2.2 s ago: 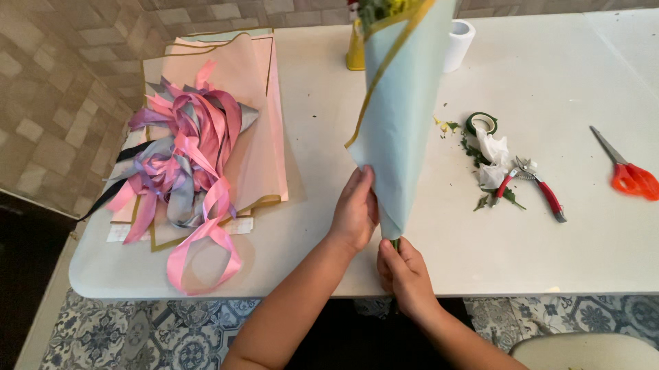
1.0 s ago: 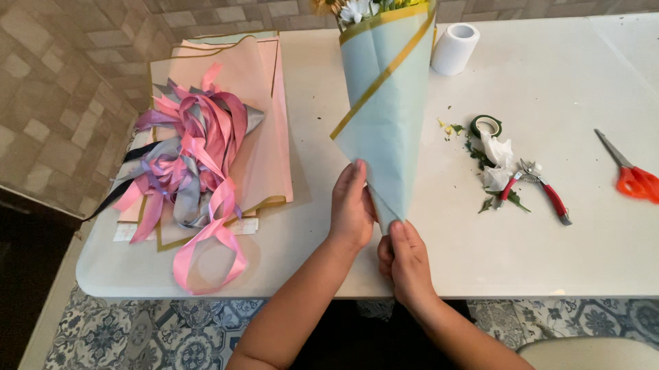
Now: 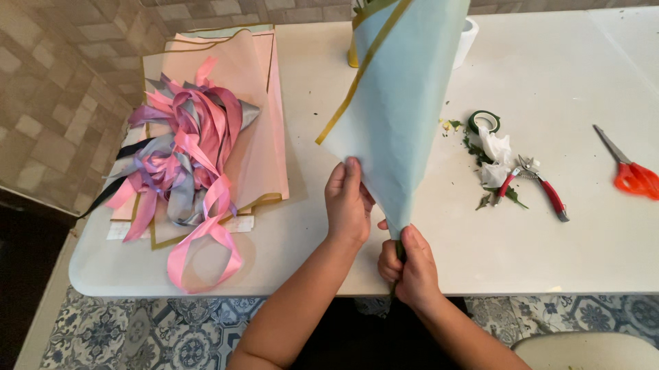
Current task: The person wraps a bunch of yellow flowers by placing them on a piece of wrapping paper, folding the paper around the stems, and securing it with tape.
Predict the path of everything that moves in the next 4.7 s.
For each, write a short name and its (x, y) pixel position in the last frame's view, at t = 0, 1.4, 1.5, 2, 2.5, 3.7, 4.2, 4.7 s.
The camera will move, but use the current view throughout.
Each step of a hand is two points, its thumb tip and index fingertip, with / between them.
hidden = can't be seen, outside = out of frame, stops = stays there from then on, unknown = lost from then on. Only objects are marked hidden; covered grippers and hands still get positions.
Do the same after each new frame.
flower bouquet in light blue gold-edged paper: (399, 103) (375, 105) (382, 105) (401, 166) (377, 202) (387, 200) (401, 202) (401, 201)
left hand: (352, 158)/(361, 177) (407, 193)/(406, 167) (401, 191)/(398, 174) (347, 238)/(345, 204) (324, 250)/(315, 215) (366, 224)/(348, 191) (371, 222)/(370, 197) (362, 271)/(353, 247)
right hand: (410, 229)/(382, 225) (381, 232)/(373, 264) (379, 225)/(365, 254) (557, 64)/(544, 17) (449, 202)/(426, 139) (392, 213)/(411, 181) (381, 237)/(383, 214) (366, 242)/(376, 209)

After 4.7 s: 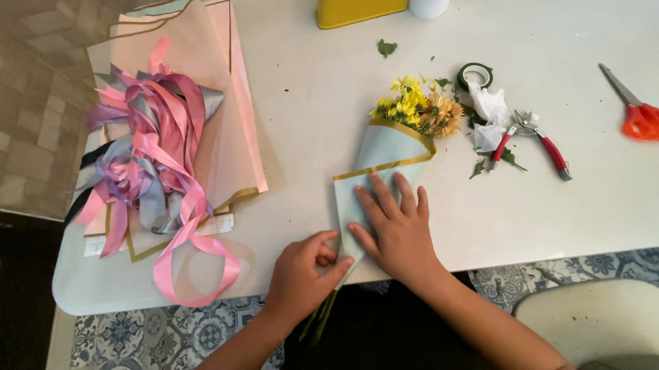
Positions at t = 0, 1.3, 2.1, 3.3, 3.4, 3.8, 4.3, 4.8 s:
flower bouquet in light blue gold-edged paper: (383, 180) (403, 172) (339, 94) (359, 78) (365, 77) (384, 77) (378, 80) (364, 82)
left hand: (348, 259)/(337, 235) (360, 260)/(345, 255) (315, 215)/(320, 230) (345, 213)/(348, 221) (345, 214)/(350, 215) (344, 206)/(354, 219) (342, 189)/(363, 204) (338, 190)/(359, 207)
right hand: (349, 228)/(357, 191) (356, 209)/(376, 199) (335, 136)/(409, 83) (328, 154)/(372, 106) (325, 156)/(384, 99) (345, 154)/(406, 108) (338, 142)/(391, 100) (390, 94)/(342, 94)

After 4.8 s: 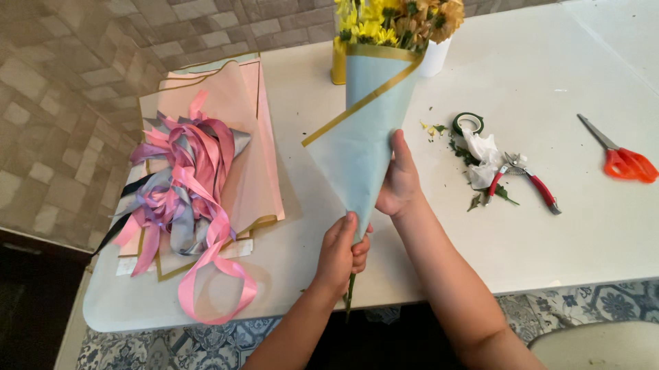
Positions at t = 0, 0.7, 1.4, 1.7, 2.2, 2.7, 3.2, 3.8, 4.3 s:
flower bouquet in light blue gold-edged paper: (373, 123) (384, 134) (366, 126) (363, 125) (379, 129) (412, 162) (412, 182) (419, 175) (418, 172)
left hand: (351, 213)/(369, 229) (348, 224)/(368, 242) (342, 220)/(360, 227) (337, 213)/(355, 221) (327, 210)/(336, 219) (329, 218)/(347, 194) (343, 230)/(359, 210) (376, 210)/(378, 195) (379, 214)/(382, 196)
right hand: (394, 133)/(355, 133) (430, 128)/(360, 118) (401, 124)/(373, 130) (381, 137)/(371, 133) (381, 153)/(384, 135) (406, 181)/(398, 168) (416, 213)/(409, 205) (393, 182)/(398, 177) (398, 192)/(396, 178)

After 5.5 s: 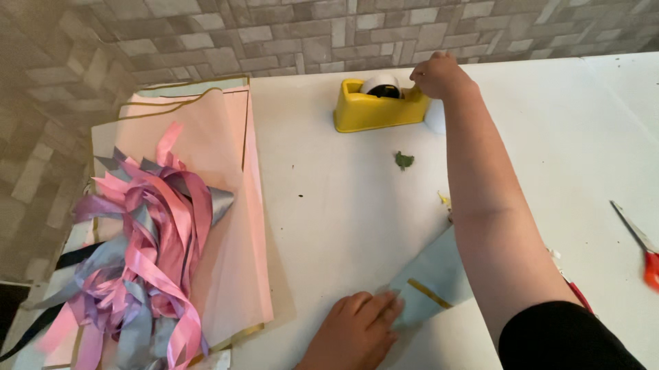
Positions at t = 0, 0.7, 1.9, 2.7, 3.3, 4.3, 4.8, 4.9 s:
yellow tape dispenser: (381, 107) (381, 104) (384, 178) stops
left hand: (393, 335)/(399, 303) (395, 324)/(402, 298) (398, 330)/(402, 300) (398, 330)/(402, 301) (397, 330)/(402, 299) (396, 326)/(400, 297) (391, 318)/(399, 298) (390, 318)/(398, 296)
right hand: (419, 71)/(416, 81) (401, 109)/(385, 64) (407, 186)/(387, 152) (424, 150)/(440, 158) (454, 144)/(451, 151) (450, 154)/(449, 157) (452, 152)/(455, 155) (452, 151)/(454, 154)

